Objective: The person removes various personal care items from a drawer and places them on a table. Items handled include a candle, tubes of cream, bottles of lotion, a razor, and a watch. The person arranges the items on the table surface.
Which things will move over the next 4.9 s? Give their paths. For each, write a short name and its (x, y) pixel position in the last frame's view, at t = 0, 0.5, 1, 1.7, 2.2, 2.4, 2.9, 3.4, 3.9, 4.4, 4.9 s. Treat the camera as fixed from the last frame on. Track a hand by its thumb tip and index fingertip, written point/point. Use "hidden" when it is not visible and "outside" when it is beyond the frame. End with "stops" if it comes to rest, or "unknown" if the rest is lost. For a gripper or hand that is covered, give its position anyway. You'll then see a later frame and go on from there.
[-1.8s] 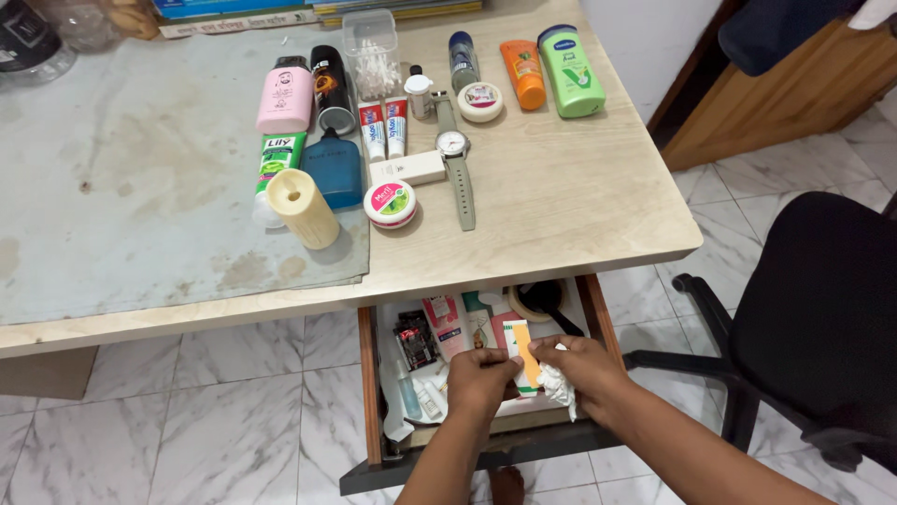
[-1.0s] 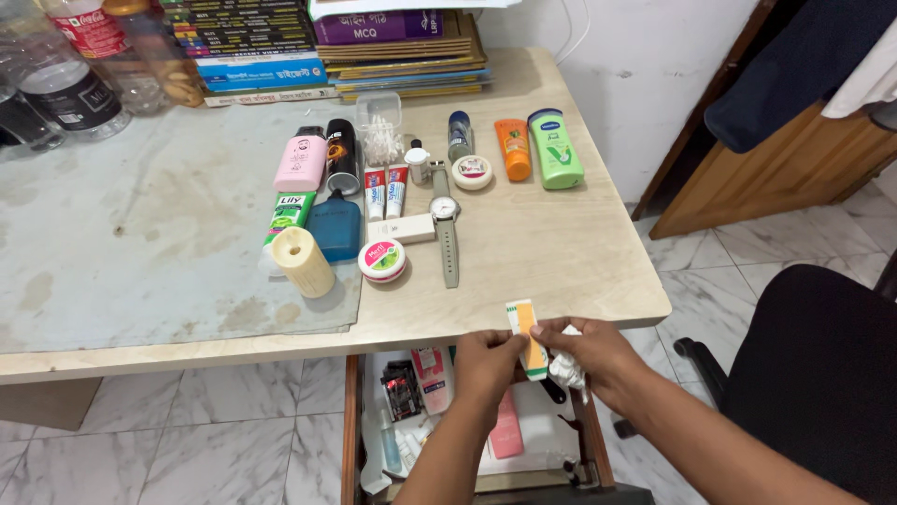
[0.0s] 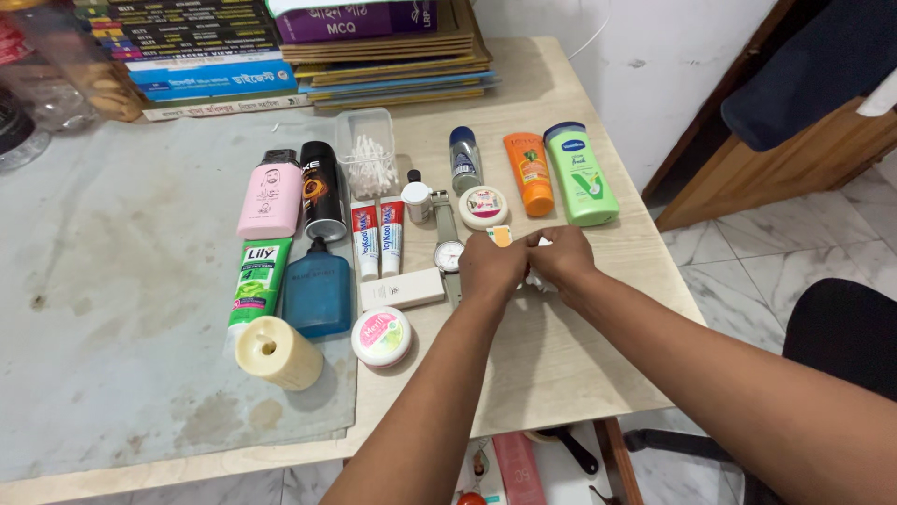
pink and white Lily lotion bottle: (446, 455) (446, 455) (446, 455) (446, 455) (446, 455) (446, 455) (446, 455) (451, 437) (459, 446) (463, 458) (465, 474)
crumpled white tissue: (541, 274) (529, 272) (538, 279) (609, 435) outside outside (530, 498) (503, 453) (505, 458) (507, 463) outside
left hand: (526, 246)/(514, 266) (516, 249)/(500, 257) (519, 249)/(492, 240) (560, 421)/(551, 408) outside outside (449, 485)/(448, 469) (444, 433)/(426, 412) (453, 421)/(440, 411) (450, 431)/(444, 415) (456, 467)/(443, 452)
right hand: (520, 256)/(520, 252) (512, 258)/(519, 254) (519, 260)/(521, 259) (573, 415)/(570, 411) outside outside (501, 480)/(502, 474) (477, 434)/(480, 422) (468, 436)/(481, 424) (467, 448)/(471, 431) (478, 485)/(483, 484)

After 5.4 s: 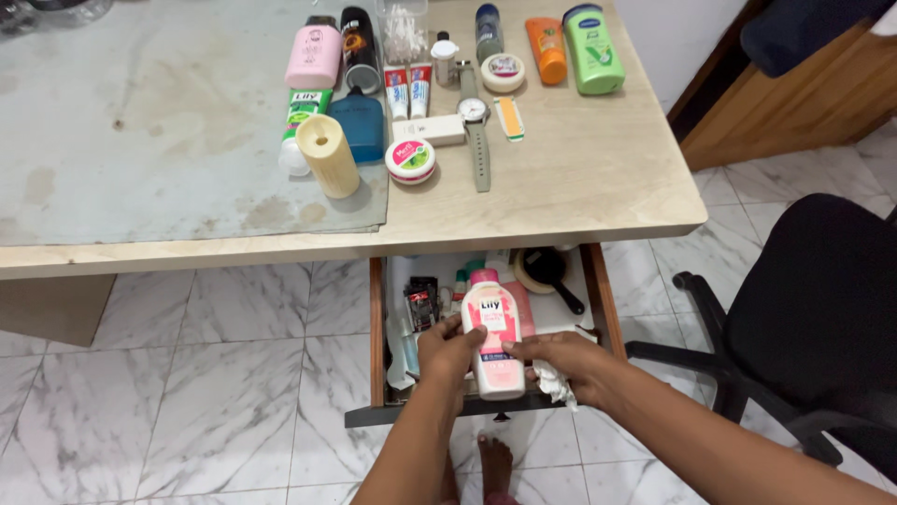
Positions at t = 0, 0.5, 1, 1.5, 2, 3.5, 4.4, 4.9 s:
pink and white Lily lotion bottle: (493, 334) (527, 352) (561, 318) (576, 219) (562, 148) (563, 127) (569, 131) (569, 131)
crumpled white tissue: (554, 380) (595, 405) (628, 371) (633, 274) (609, 195) (618, 178) (635, 327) (592, 349)
left hand: (482, 331)/(468, 317) (515, 345)/(491, 330) (548, 323)/(518, 293) (563, 241)/(534, 201) (552, 165)/(525, 138) (552, 148)/(527, 133) (532, 308)/(523, 295) (519, 334)/(510, 325)
right hand: (506, 347)/(504, 355) (541, 373)/(540, 379) (576, 338)/(570, 341) (594, 241)/(583, 245) (578, 164)/(572, 175) (589, 144)/(589, 158) (589, 301)/(593, 312) (563, 342)/(560, 330)

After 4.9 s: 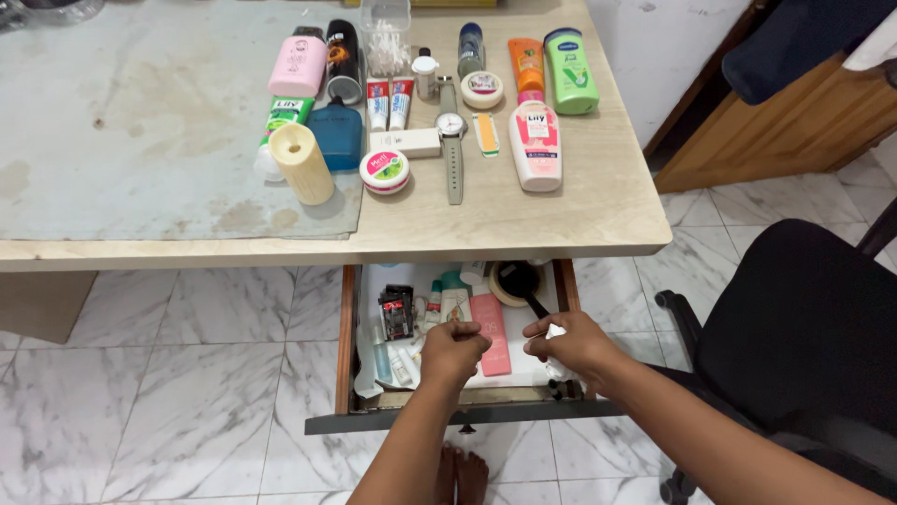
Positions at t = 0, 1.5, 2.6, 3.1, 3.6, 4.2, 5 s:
pink sunscreen bottle with white cap: (491, 332) (494, 326) (509, 328) (523, 323) (541, 285) (581, 178) (590, 155)
crumpled white tissue: (556, 358) (525, 346) (549, 360) (568, 355) (598, 320) (633, 209) (634, 191)
left hand: (485, 341)/(477, 333) (491, 321)/(469, 309) (506, 328)/(487, 313) (518, 320)/(494, 302) (542, 284)/(518, 261) (572, 169)/(564, 161) (624, 143)/(598, 153)
right hand: (528, 349)/(527, 338) (505, 327)/(508, 322) (523, 326)/(520, 325) (539, 320)/(537, 321) (562, 276)/(555, 283) (605, 175)/(594, 177) (616, 171)/(606, 168)

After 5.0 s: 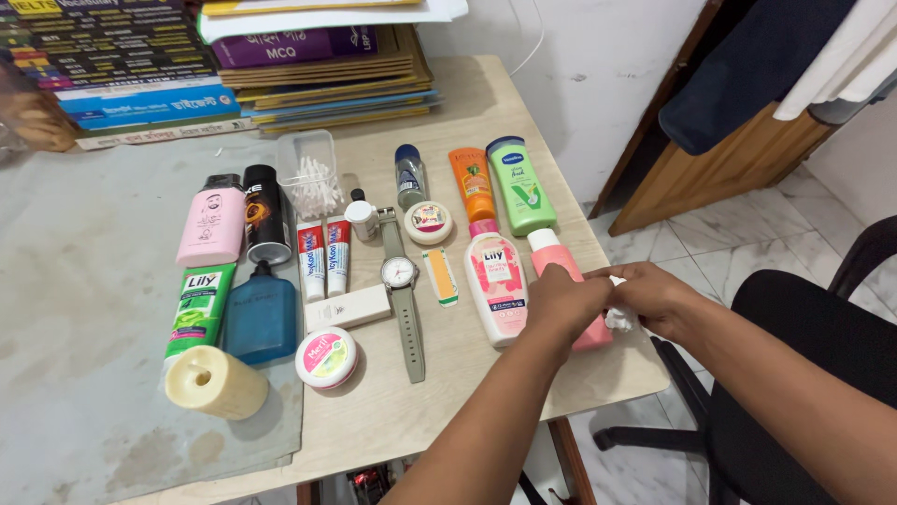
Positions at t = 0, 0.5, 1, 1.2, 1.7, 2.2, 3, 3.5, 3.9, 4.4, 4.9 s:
small round red tin: outside outside outside outside outside outside outside (447, 501) (451, 501) outside outside
crumpled white tissue: (618, 314) (612, 316) (618, 311) (630, 321) (662, 452) outside outside outside outside outside outside
left hand: (603, 291)/(573, 289) (596, 291)/(566, 283) (600, 299)/(567, 280) (595, 307)/(569, 292) (582, 439)/(581, 421) outside outside outside/(435, 486) outside/(439, 486) outside/(438, 493) outside
right hand: (595, 295)/(582, 286) (592, 296)/(578, 288) (595, 301)/(586, 286) (599, 305)/(591, 293) (612, 428)/(603, 409) outside outside outside/(464, 491) outside/(463, 497) outside outside

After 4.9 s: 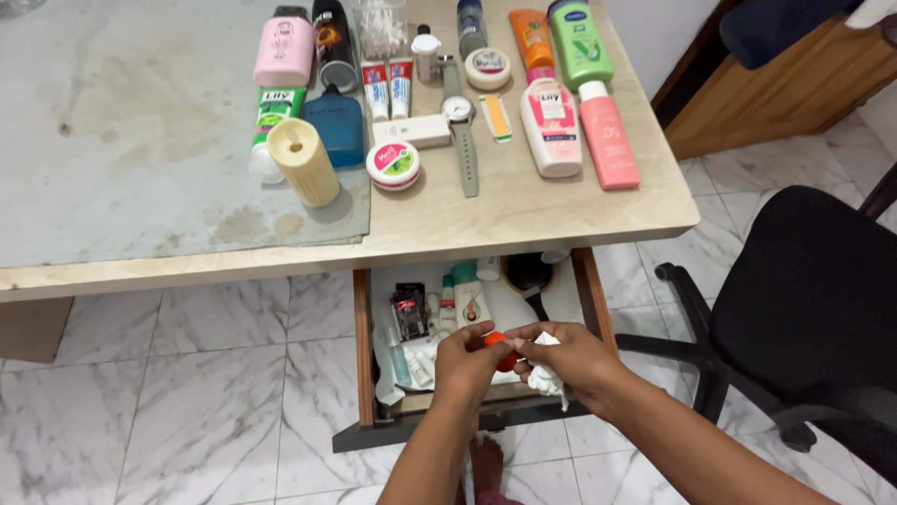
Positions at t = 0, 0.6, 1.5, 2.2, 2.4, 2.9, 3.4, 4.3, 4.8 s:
small round red tin: (500, 351) (536, 314) (510, 150) (503, 156) stops
crumpled white tissue: (545, 370) (595, 337) (542, 156) (533, 158) (532, 157) (549, 146) (578, 275) (562, 319) (553, 309)
left hand: (507, 343)/(489, 327) (540, 313)/(521, 290) (516, 170)/(493, 148) (515, 180)/(487, 157) (515, 179)/(490, 155) (499, 180)/(496, 150) (509, 279)/(504, 254) (519, 340)/(508, 326) (536, 327)/(528, 313)
right hand: (514, 344)/(508, 345) (550, 305)/(532, 318) (518, 162)/(517, 141) (515, 162)/(516, 152) (514, 163)/(516, 155) (530, 165)/(530, 146) (549, 276)/(551, 267) (551, 324)/(557, 292) (546, 322)/(549, 299)

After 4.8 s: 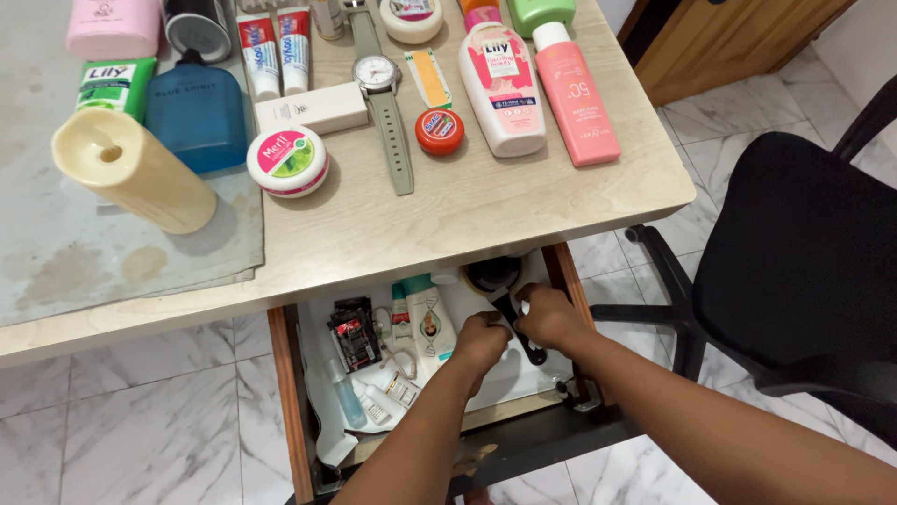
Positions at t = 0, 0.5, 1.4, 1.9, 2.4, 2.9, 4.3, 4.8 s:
black-handled scraper: (517, 327) (516, 334) (509, 369) (520, 383) (428, 345) (205, 309) (130, 242) (128, 243)
crumpled white tissue: (526, 307) (529, 316) (546, 358) (567, 373) (484, 332) (280, 299) (238, 273) (258, 279)
left hand: (507, 333)/(497, 314) (515, 328)/(509, 314) (505, 369)/(500, 343) (511, 375)/(509, 349) (422, 339)/(422, 313) (198, 307)/(201, 289) (117, 248)/(101, 248) (132, 260)/(135, 254)
right hand: (519, 323)/(520, 295) (517, 327)/(520, 313) (510, 352)/(509, 334) (525, 367)/(521, 352) (436, 328)/(434, 311) (218, 305)/(227, 292) (193, 259)/(215, 250) (209, 264)/(230, 251)

